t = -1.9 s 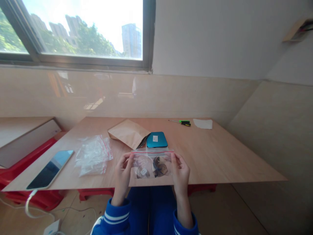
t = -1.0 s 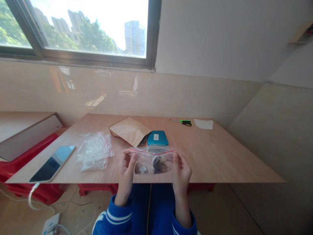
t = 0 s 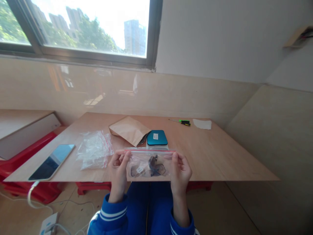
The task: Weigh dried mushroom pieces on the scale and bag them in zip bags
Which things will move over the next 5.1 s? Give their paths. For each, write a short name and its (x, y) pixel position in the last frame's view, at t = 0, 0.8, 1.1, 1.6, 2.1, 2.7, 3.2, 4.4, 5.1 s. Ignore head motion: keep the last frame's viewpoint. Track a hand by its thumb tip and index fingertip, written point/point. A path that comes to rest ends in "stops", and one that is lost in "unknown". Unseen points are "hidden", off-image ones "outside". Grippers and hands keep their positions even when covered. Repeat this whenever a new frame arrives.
left hand: (129, 152)/(129, 155) (135, 152)/(135, 155) (137, 152)/(136, 154) (134, 151)/(134, 154) (136, 153)/(136, 151) (137, 155)/(138, 152) (140, 156)/(141, 156) (142, 159)/(142, 161) (146, 162)/(146, 161)
right hand: (175, 153)/(171, 154) (171, 152)/(168, 154) (171, 153)/(169, 155) (169, 153)/(167, 155) (163, 156)/(161, 154) (165, 155)/(163, 155) (167, 155)/(165, 154) (161, 159)/(161, 157) (158, 162)/(157, 162)

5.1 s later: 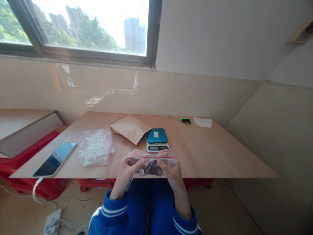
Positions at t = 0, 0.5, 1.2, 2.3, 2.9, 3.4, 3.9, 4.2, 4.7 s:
clear zip bag of dried mushrooms with white packet: (152, 166) (152, 165) (152, 166) (151, 165) (151, 163) (151, 168) (150, 168) (158, 156) (184, 145)
left hand: (146, 159)/(146, 159) (146, 158)/(145, 159) (151, 159)/(150, 158) (149, 159)/(149, 158) (149, 156)/(150, 157) (137, 153)/(142, 161) (132, 147)/(142, 147) (131, 148)/(141, 145) (140, 141)/(139, 133)
right hand: (158, 159)/(157, 159) (158, 156)/(157, 159) (154, 158)/(156, 155) (153, 157)/(154, 155) (153, 155)/(153, 156) (170, 153)/(163, 167) unknown

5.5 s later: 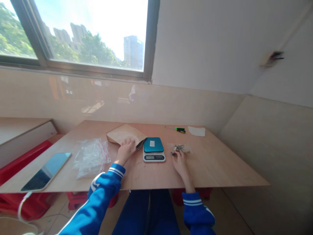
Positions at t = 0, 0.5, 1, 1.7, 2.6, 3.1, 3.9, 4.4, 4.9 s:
left hand: (134, 147)/(135, 141) (128, 142)/(129, 138) (130, 145)/(131, 140) (127, 140)/(129, 137) (132, 145)/(134, 140) (133, 143)/(134, 139) (130, 141)/(131, 137) (130, 147)/(131, 141) (129, 147)/(129, 142)
right hand: (174, 157)/(173, 153) (136, 144)/(130, 143) (133, 148)/(130, 149) (157, 140)/(155, 138) (141, 146)/(141, 147) (146, 146)/(145, 141) (153, 141)/(149, 141) (135, 147)/(134, 150) (130, 148)/(132, 150)

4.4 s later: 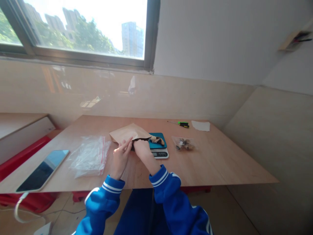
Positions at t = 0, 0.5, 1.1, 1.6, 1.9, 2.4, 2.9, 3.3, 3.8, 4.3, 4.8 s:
brown dried mushroom piece: hidden hidden (137, 143) (154, 144) stops
dark dried mushroom piece: hidden hidden hidden hidden hidden hidden hidden hidden hidden (144, 134) (161, 134)
left hand: (131, 144)/(132, 137) (129, 144)/(130, 138) (128, 141)/(128, 136) (128, 141)/(128, 136) (127, 141)/(127, 137) (128, 143)/(128, 138) (129, 147)/(129, 140) (127, 145)/(128, 139) (127, 144)/(128, 139) (124, 139)/(125, 136) (124, 142)/(126, 137)
right hand: (137, 144)/(135, 146) (131, 144)/(133, 147) (137, 144)/(141, 145) (154, 144)/(156, 145) (159, 141)/(159, 141) (139, 148)/(136, 146) (132, 144)/(128, 145) (132, 146)/(131, 148) (132, 145)/(131, 146) (147, 133)/(145, 129) (162, 131)/(162, 130)

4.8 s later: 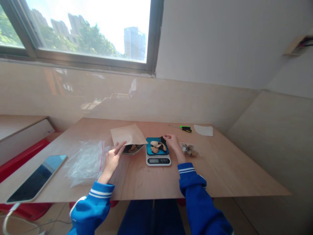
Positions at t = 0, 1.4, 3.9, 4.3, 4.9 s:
clear zip bag with red seal: hidden (138, 154) (120, 169) (109, 173) (112, 170)
left hand: (124, 147)/(126, 142) (135, 171)/(137, 158) (113, 167)/(117, 156) (102, 174)/(104, 159) (104, 172)/(110, 158)
right hand: (164, 136)/(163, 135) (147, 165)/(143, 158) (195, 165)/(189, 162) (119, 158)/(124, 147) (165, 175)/(159, 173)

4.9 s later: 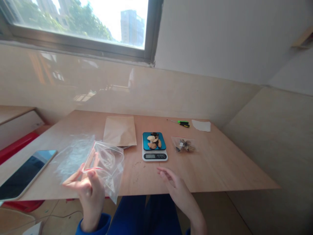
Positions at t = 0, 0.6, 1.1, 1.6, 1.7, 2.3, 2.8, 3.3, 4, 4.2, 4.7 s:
clear zip bag with red seal: (105, 168) (105, 170) (109, 169) (113, 168) (114, 169) (127, 167) (138, 163) (133, 163) (129, 164) stops
pale dried mushroom piece: (151, 138) (151, 138) (151, 138) (151, 139) (151, 139) (152, 136) (135, 150) (128, 158) (126, 157) (127, 158) (126, 160)
brown dried mushroom piece: (153, 146) (153, 146) (153, 146) (153, 145) (153, 145) (151, 134) (134, 148) (131, 154) hidden hidden hidden
dark dried mushroom piece: (155, 134) (155, 134) (155, 134) (155, 134) (155, 134) (155, 134) (155, 134) (149, 136) (137, 138) hidden hidden
right hand: (162, 172)/(156, 170) (167, 171)/(161, 168) (158, 149)/(158, 141) (150, 150)/(150, 138) (152, 149)/(150, 139) (155, 141)/(153, 138) (143, 149)/(136, 154) (149, 136)/(142, 131) (142, 138)/(140, 135) (143, 140)/(138, 139) (146, 161)/(144, 158)

